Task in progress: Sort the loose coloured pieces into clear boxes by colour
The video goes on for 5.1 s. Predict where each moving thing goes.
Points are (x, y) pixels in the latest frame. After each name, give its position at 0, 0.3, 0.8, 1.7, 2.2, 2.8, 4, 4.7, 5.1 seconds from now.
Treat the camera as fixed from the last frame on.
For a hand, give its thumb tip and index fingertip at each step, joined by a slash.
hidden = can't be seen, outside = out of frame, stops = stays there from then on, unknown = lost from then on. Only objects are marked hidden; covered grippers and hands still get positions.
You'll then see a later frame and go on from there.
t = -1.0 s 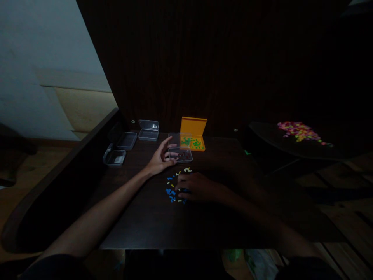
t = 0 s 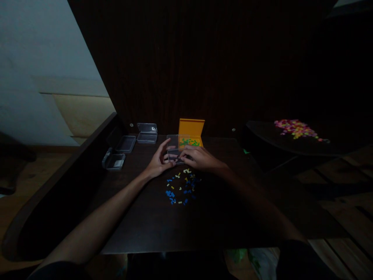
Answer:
clear plastic box with hinged lid: (178, 152) (177, 151) (170, 143) (173, 148) (176, 151) (178, 151) stops
left hand: (176, 164)/(170, 139) (176, 163)/(168, 138) (173, 156)/(159, 134) (175, 161)/(166, 137) (176, 164)/(170, 138) stops
right hand: (182, 158)/(180, 159) (185, 168)/(181, 169) (179, 171)/(175, 162) (184, 158)/(183, 156) (178, 154)/(173, 153) (176, 200)/(170, 191) (180, 190)/(177, 190) (188, 157)/(180, 154) (195, 195)/(190, 191)

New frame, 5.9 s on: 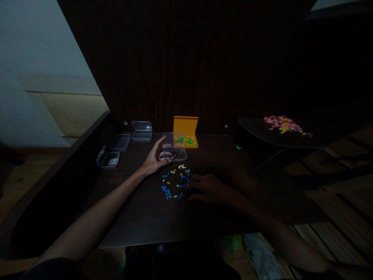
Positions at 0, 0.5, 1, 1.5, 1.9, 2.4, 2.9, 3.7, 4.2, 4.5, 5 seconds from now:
right hand: (190, 199)/(188, 191) (189, 199)/(185, 193) (194, 196)/(187, 198) (197, 193)/(190, 194) (192, 164)/(190, 166) (178, 153)/(177, 155) (189, 174)/(186, 174) (193, 190)/(188, 191) (192, 190)/(189, 184) (193, 190)/(190, 187) (194, 189)/(188, 190)

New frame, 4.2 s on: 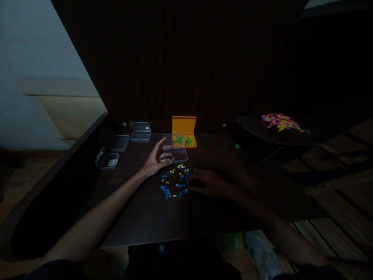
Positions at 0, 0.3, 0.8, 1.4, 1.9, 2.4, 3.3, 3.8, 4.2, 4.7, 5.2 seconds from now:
right hand: (191, 189)/(189, 183) (192, 189)/(189, 186) (194, 188)/(188, 189) (191, 173)/(188, 178) (171, 152)/(170, 155) (177, 153)/(170, 156) (186, 184)/(184, 181) (186, 184)/(184, 181) (185, 185)/(183, 181) (186, 185)/(184, 180) (185, 181)/(183, 178)

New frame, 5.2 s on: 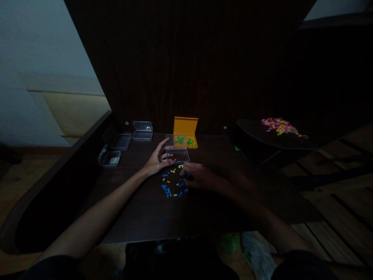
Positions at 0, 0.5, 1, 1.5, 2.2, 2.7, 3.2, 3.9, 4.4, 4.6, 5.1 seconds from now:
right hand: (185, 181)/(184, 178) (183, 157)/(181, 154) (183, 155)/(182, 154) (185, 152)/(179, 151) (184, 178)/(178, 178) (185, 177)/(176, 182) (183, 173)/(179, 177) (181, 165)/(178, 167) (184, 154)/(179, 154) (186, 153)/(180, 153) (193, 176)/(190, 178)

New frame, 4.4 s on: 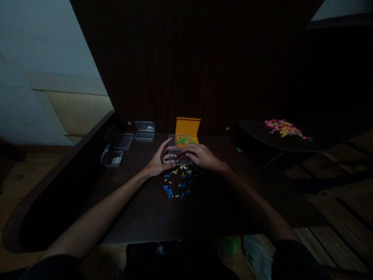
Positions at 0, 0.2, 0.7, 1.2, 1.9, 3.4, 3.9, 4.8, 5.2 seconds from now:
right hand: (186, 155)/(180, 154) (188, 154)/(181, 153) (195, 177)/(191, 179) (192, 180)/(189, 182) (192, 180)/(184, 181) (187, 158)/(184, 159) (189, 176)/(189, 178) (188, 166)/(186, 167) (187, 176)/(187, 178)

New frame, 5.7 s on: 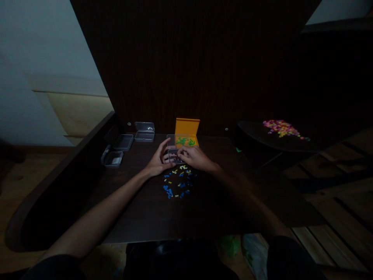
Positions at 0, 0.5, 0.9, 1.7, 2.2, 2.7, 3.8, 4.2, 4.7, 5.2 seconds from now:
clear plastic box with hinged lid: (178, 152) (180, 152) (183, 155) (184, 154) (185, 154) (184, 155) (165, 135) stops
left hand: (176, 166)/(170, 139) (176, 167)/(171, 140) (178, 169)/(174, 142) (182, 170)/(172, 140) (181, 170)/(172, 141) (180, 167)/(179, 156) (162, 145)/(158, 146) (161, 144)/(158, 146) (159, 143)/(158, 143) (159, 142)/(156, 135)
right hand: (180, 156)/(178, 156) (193, 165)/(197, 145) (192, 170)/(200, 147) (194, 167)/(198, 148) (194, 167)/(196, 149) (194, 165)/(196, 150) (192, 164)/(191, 154) (192, 164)/(190, 155) stops

